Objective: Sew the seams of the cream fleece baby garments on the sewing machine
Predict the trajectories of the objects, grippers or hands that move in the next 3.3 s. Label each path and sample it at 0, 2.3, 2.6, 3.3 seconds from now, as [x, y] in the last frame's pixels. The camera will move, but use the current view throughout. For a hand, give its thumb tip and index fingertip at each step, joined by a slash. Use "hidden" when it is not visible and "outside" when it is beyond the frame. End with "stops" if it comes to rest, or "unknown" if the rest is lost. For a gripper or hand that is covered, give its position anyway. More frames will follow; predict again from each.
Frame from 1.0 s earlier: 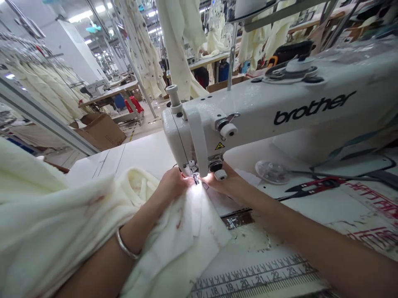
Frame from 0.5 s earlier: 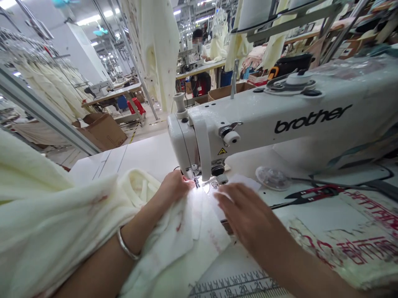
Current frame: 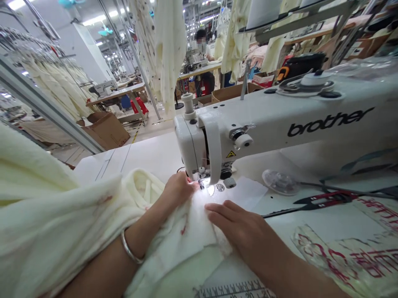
cream fleece baby garment: [109, 219] outside hidden [91, 269]
left hand: [194, 185]/[193, 189] [157, 247]/[158, 231] outside/[95, 277] [232, 288]/[237, 272]
right hand: [224, 221]/[210, 226] [265, 218]/[262, 214] [246, 212]/[225, 208] [273, 282]/[259, 282]

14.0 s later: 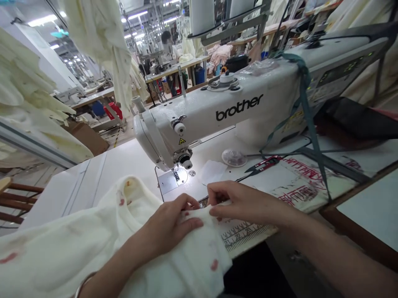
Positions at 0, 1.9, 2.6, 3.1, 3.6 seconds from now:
cream fleece baby garment: [112, 236] [104, 218] [104, 218] [102, 225] [107, 218]
left hand: [200, 219]/[197, 213] [170, 181]/[164, 182] [168, 179]/[165, 179] stops
right hand: [214, 212]/[217, 209] [187, 173]/[184, 176] unknown

